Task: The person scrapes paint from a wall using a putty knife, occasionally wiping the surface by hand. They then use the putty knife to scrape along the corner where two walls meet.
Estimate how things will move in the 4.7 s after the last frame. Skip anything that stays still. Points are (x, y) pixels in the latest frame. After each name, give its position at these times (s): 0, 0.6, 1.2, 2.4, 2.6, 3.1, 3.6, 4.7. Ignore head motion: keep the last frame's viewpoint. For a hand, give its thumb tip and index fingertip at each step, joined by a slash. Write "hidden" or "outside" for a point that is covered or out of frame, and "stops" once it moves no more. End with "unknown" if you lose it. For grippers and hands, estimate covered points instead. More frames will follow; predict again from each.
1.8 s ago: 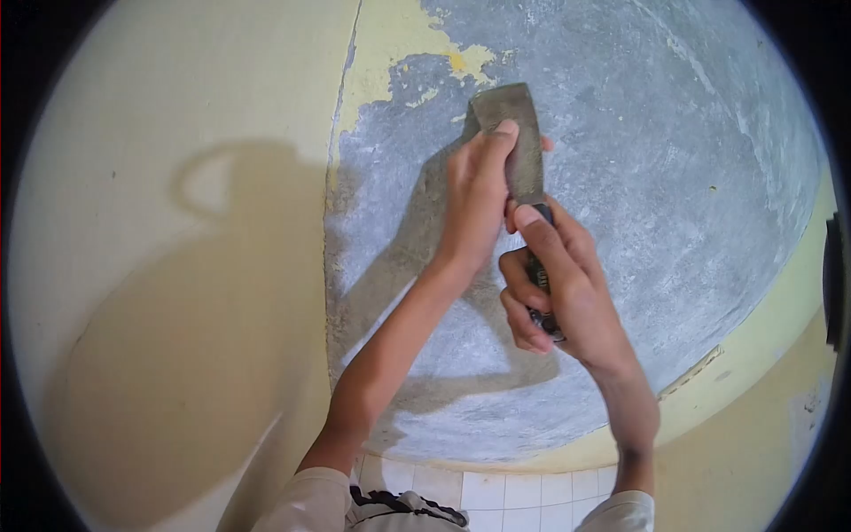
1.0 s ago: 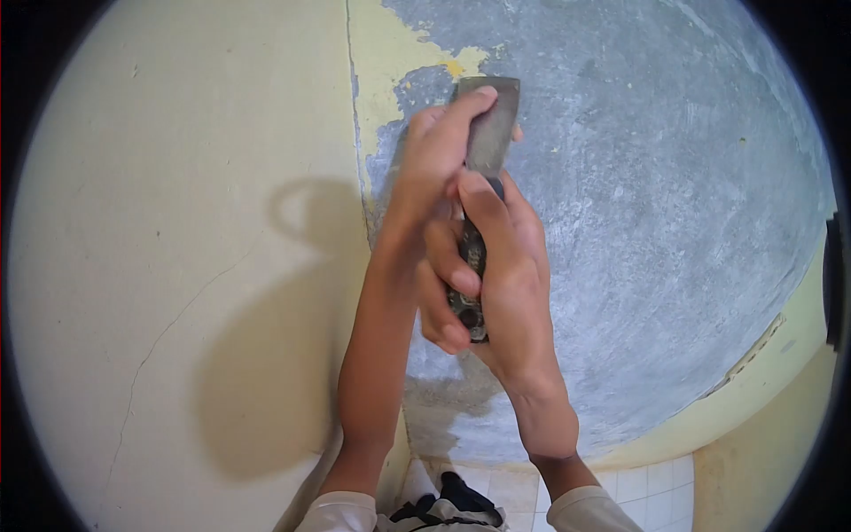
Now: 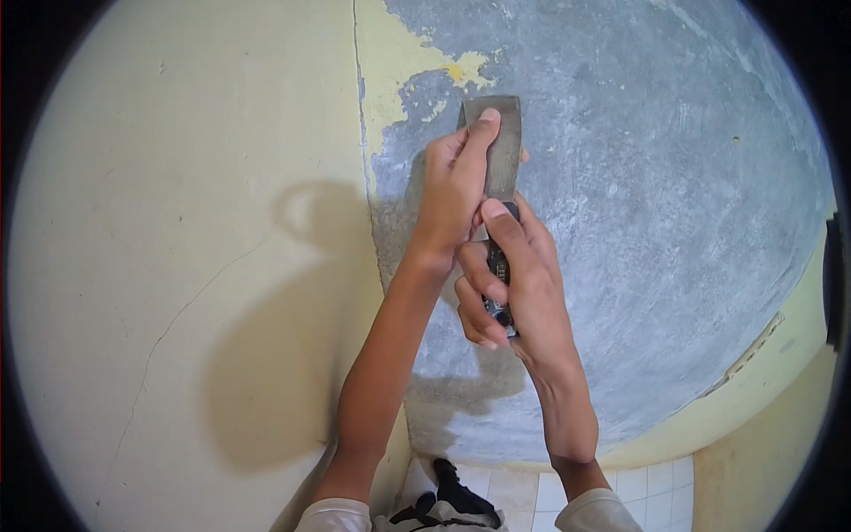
putty knife with black handle: (500, 199) (504, 186) (501, 187) (492, 177) (498, 197) (485, 146) (500, 158) (526, 170)
left hand: (488, 96)/(509, 138) (495, 87)/(514, 125) (489, 91)/(513, 134) (478, 85)/(504, 128) (494, 100)/(510, 144) (464, 54)/(499, 98) (487, 65)/(514, 112) (490, 84)/(523, 123)
right hand: (494, 190)/(473, 208) (495, 179)/(475, 194) (488, 180)/(470, 198) (482, 174)/(463, 194) (487, 200)/(466, 221) (479, 139)/(460, 164) (494, 158)/(472, 180) (523, 170)/(512, 201)

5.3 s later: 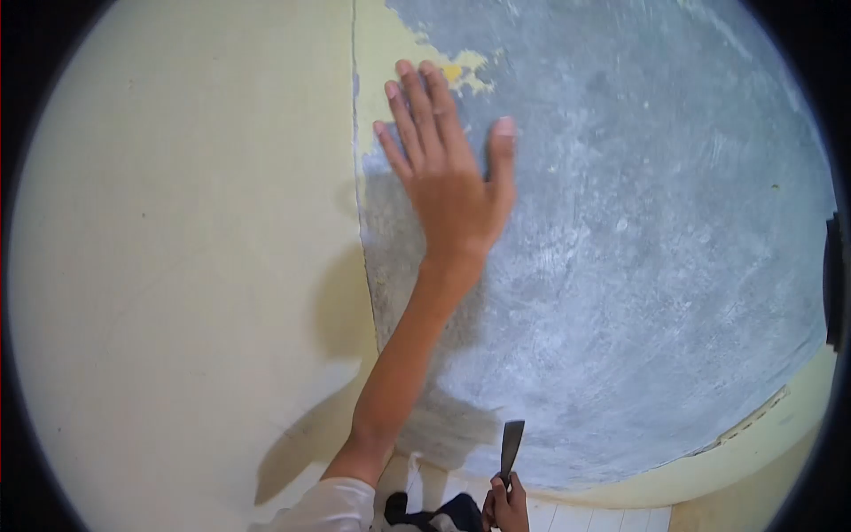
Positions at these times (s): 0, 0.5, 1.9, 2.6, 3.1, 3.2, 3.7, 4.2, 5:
putty knife with black handle: (505, 476) (503, 468) (383, 290) (418, 234) (405, 212) (412, 231) (400, 235) (394, 200) (402, 225)
left hand: (507, 129)/(452, 70) (527, 289)/(538, 251) (380, 213)/(428, 230) (407, 140)/(463, 150) (395, 116)/(445, 126) (401, 137)/(450, 146) (387, 140)/(439, 153) (385, 112)/(432, 125) (399, 129)/(446, 145)
right hand: (499, 480)/(494, 478) (499, 476)/(500, 464) (373, 306)/(367, 320) (411, 249)/(401, 279) (388, 233)/(384, 264) (388, 244)/(384, 274) (375, 255)/(372, 286) (375, 215)/(373, 256) (371, 232)/(368, 267)

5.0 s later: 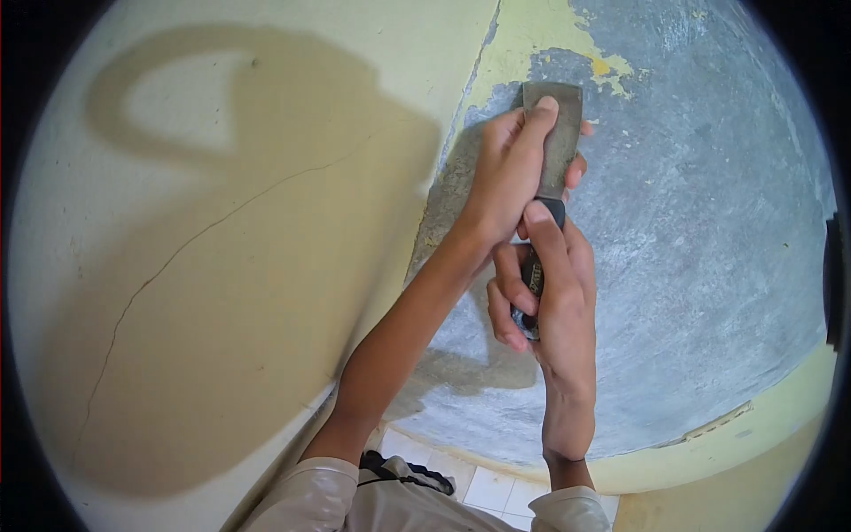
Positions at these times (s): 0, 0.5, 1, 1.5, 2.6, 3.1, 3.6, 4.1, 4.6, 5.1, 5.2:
putty knife with black handle: (549, 198) (553, 192) (544, 172) (532, 224) (540, 168) (538, 188) (551, 197) (553, 161) (562, 140) (569, 142) (621, 163)
left hand: (559, 101)/(584, 131) (549, 84)/(581, 121) (550, 73)/(576, 104) (540, 113)/(563, 142) (538, 74)/(576, 117) (549, 79)/(573, 117) (558, 96)/(587, 127) (556, 70)/(586, 102) (559, 45)/(589, 80) (560, 43)/(575, 82) (555, 37)/(563, 69)
right hand: (537, 199)/(512, 234) (546, 201)/(524, 242) (545, 178)/(514, 216) (524, 226)/(500, 261) (532, 172)/(512, 219) (527, 194)/(507, 233) (535, 191)/(513, 228) (541, 163)/(525, 215) (559, 139)/(540, 202) (575, 151)/(570, 217) (607, 163)/(589, 223)

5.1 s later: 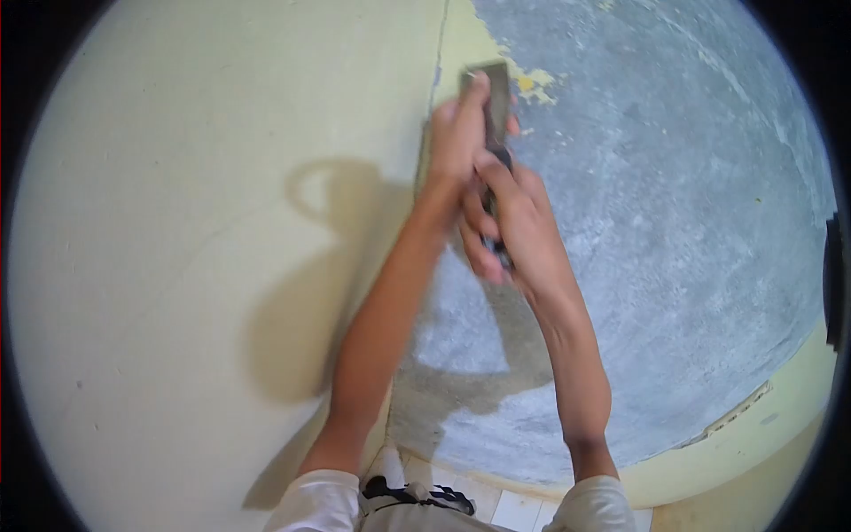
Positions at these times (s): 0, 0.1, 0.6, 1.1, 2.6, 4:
putty knife with black handle: (496, 150) (523, 153) (525, 490) (523, 465) (463, 197) (531, 209)
left hand: (482, 74)/(507, 102) (478, 70)/(496, 94) (544, 387)/(549, 365) (466, 477)/(474, 471) (457, 129)/(491, 149) (480, 129)/(500, 132)
right hand: (491, 154)/(494, 204) (511, 156)/(506, 205) (522, 498)/(518, 505) (520, 475)/(516, 478) (449, 201)/(441, 225) (531, 206)/(505, 216)

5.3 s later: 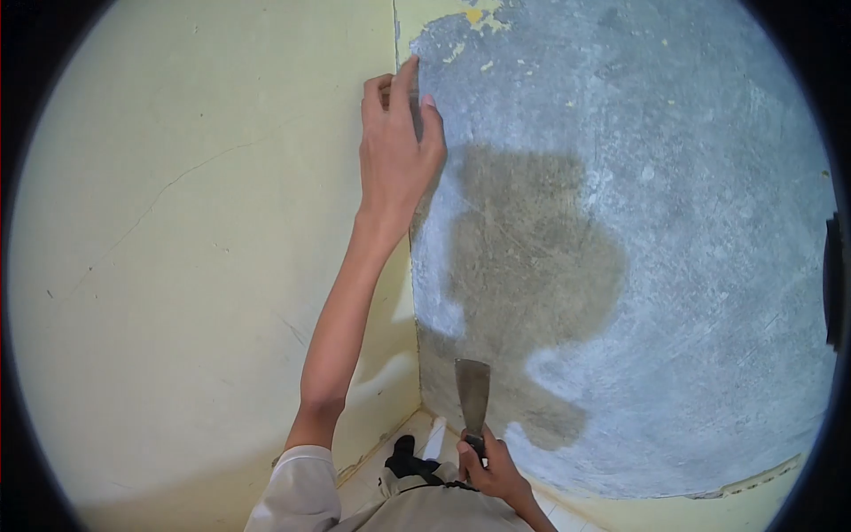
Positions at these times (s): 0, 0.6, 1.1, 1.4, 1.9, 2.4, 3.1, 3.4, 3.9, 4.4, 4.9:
putty knife with black handle: (473, 431) (484, 425) (441, 263) (415, 168) (413, 167) (404, 155) (402, 159) (398, 152) (405, 150) (405, 129) (405, 115)
left hand: (432, 103)/(409, 68) (431, 143)/(419, 116) (411, 202)/(458, 222) (409, 106)/(451, 136) (407, 97)/(429, 134) (403, 93)/(416, 131) (407, 91)/(424, 124) (403, 84)/(420, 116) (413, 76)/(430, 109) (405, 62)/(428, 96) (404, 64)/(435, 94)
right hand: (461, 444)/(462, 441) (472, 437)/(470, 433) (430, 269)/(418, 262) (398, 165)/(392, 169) (395, 173)/(409, 154) (383, 163)/(393, 151) (377, 155)/(384, 149) (369, 148)/(373, 144) (369, 146)/(373, 140) (370, 126)/(372, 134) (360, 117)/(366, 127)

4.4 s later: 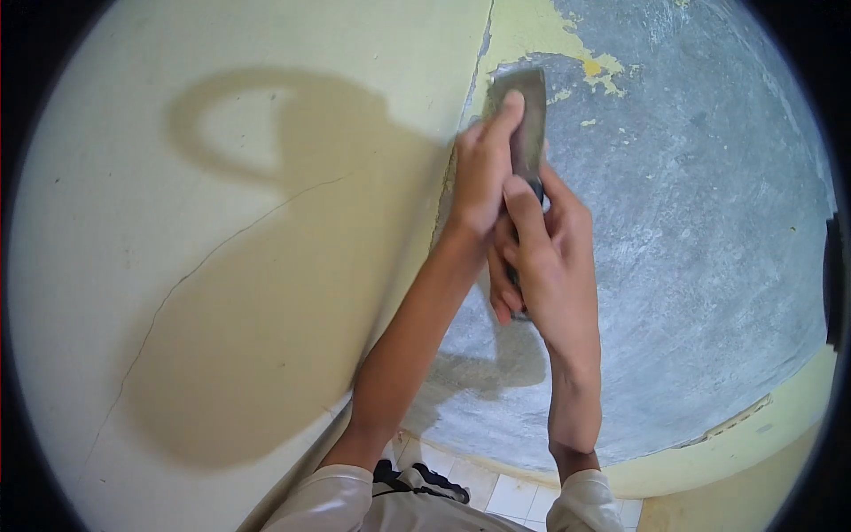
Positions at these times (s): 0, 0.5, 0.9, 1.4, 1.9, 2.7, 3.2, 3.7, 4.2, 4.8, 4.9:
putty knife with black handle: (527, 181) (528, 165) (537, 183) (545, 204) (523, 178) (520, 376) (516, 402) (503, 417) (487, 425) (493, 427) (494, 424)
left hand: (520, 94)/(527, 138) (510, 93)/(527, 135) (521, 101)/(531, 134) (524, 104)/(537, 143) (504, 91)/(512, 133) (455, 317)/(468, 317) (557, 127)/(517, 56) (536, 131)/(508, 52) (542, 90)/(521, 38) (558, 77)/(535, 53) (560, 76)/(545, 54)
right hand: (515, 179)/(490, 181) (517, 168)/(491, 173) (521, 172)/(500, 184) (541, 191)/(520, 187) (509, 176)/(490, 183) (512, 382)/(509, 356) (512, 412)/(505, 395) (502, 430)/(490, 415) (488, 437)/(472, 424) (493, 438)/(479, 424) (495, 438)/(481, 424)

